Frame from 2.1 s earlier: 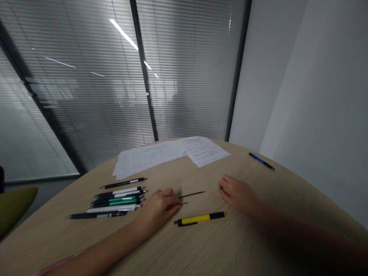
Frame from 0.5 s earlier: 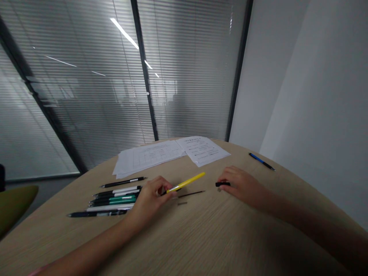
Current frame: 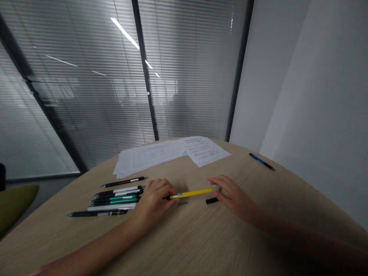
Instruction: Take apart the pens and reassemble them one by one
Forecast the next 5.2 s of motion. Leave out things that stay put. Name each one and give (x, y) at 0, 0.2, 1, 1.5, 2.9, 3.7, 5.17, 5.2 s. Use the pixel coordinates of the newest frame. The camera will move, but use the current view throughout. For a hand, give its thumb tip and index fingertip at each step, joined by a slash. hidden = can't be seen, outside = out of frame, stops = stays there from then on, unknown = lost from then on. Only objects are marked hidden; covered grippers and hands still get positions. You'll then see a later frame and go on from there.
yellow pen barrel: (189, 194) (192, 199) (184, 212) (184, 196) (177, 198) (180, 189) (190, 224) (190, 226)
black rubber grip sleeve: (212, 201) (212, 201) (212, 201) (218, 216) (218, 197) stops
small white plastic pen insert: hidden hidden (195, 243) (195, 243) (195, 243) (193, 238) (217, 209) (216, 213)
left hand: (174, 197)/(176, 198) (173, 197)/(176, 199) (161, 206)/(186, 206) (158, 192)/(171, 191) (165, 194)/(169, 194) (166, 187)/(167, 186) (176, 241)/(184, 236) (176, 242)/(184, 237)
right hand: (215, 192)/(207, 182) (217, 183)/(207, 190) (203, 229)/(201, 232) (223, 214)/(214, 208) (221, 201)/(213, 195) (199, 236)/(203, 240) (225, 204)/(222, 210) (226, 208)/(223, 215)

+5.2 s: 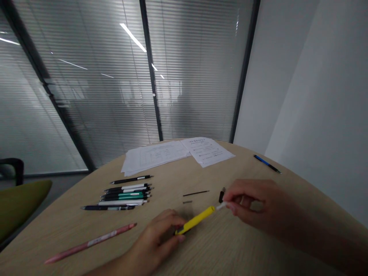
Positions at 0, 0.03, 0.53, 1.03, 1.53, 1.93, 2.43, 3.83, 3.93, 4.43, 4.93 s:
yellow pen barrel: (194, 222) (194, 224) (197, 229) (198, 231) (197, 229) (173, 203) (172, 195) (187, 219) (187, 218) (187, 219) (193, 236)
small white plastic pen insert: (221, 206) (221, 210) (224, 215) (222, 216) hidden hidden hidden hidden hidden hidden hidden
thin black ink refill: (195, 193) (195, 193) (195, 193) (195, 193) (195, 193) (195, 193) (192, 194) hidden hidden hidden (216, 222)
left hand: (181, 236)/(189, 232) (182, 237)/(189, 233) (182, 239)/(193, 235) (184, 242)/(192, 239) (184, 242)/(191, 239) (177, 220)/(180, 221) (175, 210)/(177, 208) (177, 227)/(181, 227) (176, 227)/(181, 226) (178, 226)/(184, 223) (180, 244)/(189, 240)
right hand: (229, 203)/(227, 209) (230, 206)/(227, 213) (235, 215)/(230, 225) (235, 215)/(227, 225) (229, 219)/(214, 221) (223, 186)/(219, 189) (201, 191)/(201, 194) (255, 202)/(249, 202) (257, 201)/(251, 203) (250, 207)/(244, 213) (217, 239)/(205, 232)

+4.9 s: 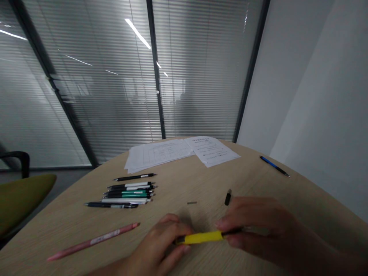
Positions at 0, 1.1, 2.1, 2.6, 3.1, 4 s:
yellow pen barrel: (198, 238) (183, 220) (199, 247) (199, 246) (195, 257) (180, 214)
black rubber grip sleeve: (228, 199) (223, 198) (234, 249) (229, 242) (214, 258) (183, 198)
thin black ink refill: (234, 231) (186, 201) hidden hidden (238, 262) (186, 183)
left hand: (185, 246)/(195, 243) (184, 233)/(190, 232) (189, 251)/(197, 253) (190, 253)/(198, 253) (192, 260)/(203, 260) (181, 222)/(185, 226)
right hand: (228, 246)/(215, 238) (226, 199)/(222, 200) (241, 258)/(218, 244) (237, 248)/(223, 235) (215, 272)/(216, 262) (195, 206)/(192, 209)

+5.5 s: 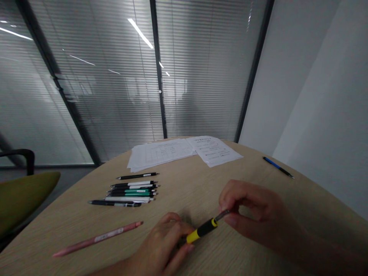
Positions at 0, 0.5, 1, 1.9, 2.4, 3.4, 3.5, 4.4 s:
yellow pen barrel: (193, 236) (193, 236) (190, 225) (192, 221) (194, 224) stops
black rubber grip sleeve: (205, 228) (205, 228) (200, 214) (206, 210) (208, 212) stops
small metal spring: (223, 214) (218, 220) (210, 204) (218, 198) (220, 202) hidden hidden hidden
metal pen tip cone: (232, 191) (232, 191) (232, 191) (227, 193) (226, 197) (228, 199) stops
left hand: (188, 245)/(195, 242) (187, 244)/(195, 242) (185, 235)/(192, 233) (185, 232)/(193, 230) (185, 234)/(194, 232) (187, 236)/(196, 232) stops
right hand: (225, 216)/(228, 220) (220, 223)/(221, 226) (237, 187)/(226, 177) (229, 196)/(223, 197) (226, 199)/(220, 201) (228, 202)/(222, 204) (228, 202)/(222, 205) (228, 203)/(222, 207)

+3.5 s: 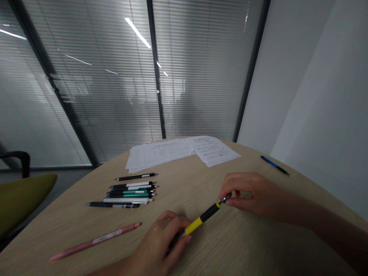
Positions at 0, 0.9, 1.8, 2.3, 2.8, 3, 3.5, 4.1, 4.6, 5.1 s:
yellow pen barrel: (194, 225) (194, 225) (194, 225) (194, 226) (194, 224) (192, 221) (192, 222) (189, 226) (185, 211) (181, 211)
black rubber grip sleeve: (209, 213) (210, 213) (210, 213) (210, 214) (209, 213) (208, 211) (208, 213) (204, 225) (200, 207) (198, 203)
metal pen tip cone: (226, 199) (226, 199) (225, 199) hidden hidden hidden hidden (220, 225) (219, 210) (218, 194)
left hand: (187, 236)/(195, 232) (187, 237)/(196, 233) (187, 236)/(196, 231) (187, 235)/(197, 232) (186, 231)/(195, 227) (183, 225)/(190, 223) (184, 229)/(190, 226) (171, 239)/(178, 234) (174, 215)/(179, 214) (174, 216)/(179, 211)
right hand: (227, 202)/(221, 204) (226, 202)/(220, 206) (226, 204)/(220, 206) (216, 200)/(230, 213) (212, 196)/(232, 220) (212, 195)/(229, 218) (212, 196)/(226, 220) (207, 214)/(222, 238) (212, 197)/(220, 207) (215, 203)/(214, 195)

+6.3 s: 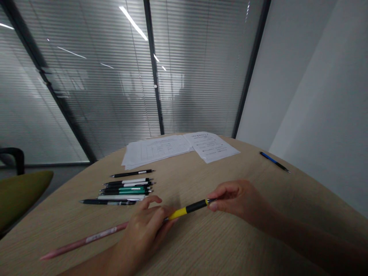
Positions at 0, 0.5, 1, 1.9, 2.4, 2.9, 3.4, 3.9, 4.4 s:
yellow pen barrel: (178, 213) (182, 217) (184, 218) (180, 214) (182, 220) (181, 219) (181, 215) (186, 232) (193, 274)
black rubber grip sleeve: (196, 206) (199, 210) (201, 212) (199, 206) (202, 212) (202, 212) (201, 209) (206, 234) hidden
metal pen tip cone: (212, 201) (214, 205) (216, 209) (212, 201) (215, 204) (218, 207) (217, 205) (223, 236) hidden
left hand: (171, 217)/(176, 216) (169, 222)/(177, 217) (166, 224)/(178, 217) (171, 217)/(177, 218) (174, 219)/(179, 220) (175, 219)/(180, 220) (172, 217)/(177, 217) (166, 233)/(180, 225) (173, 270)/(200, 268)
right hand: (208, 209)/(206, 204) (207, 204)/(218, 219) (207, 193)/(216, 227) (212, 201)/(208, 205) (212, 204)/(218, 217) (217, 207)/(215, 211) (218, 214)/(213, 210) (215, 224)/(226, 243) outside

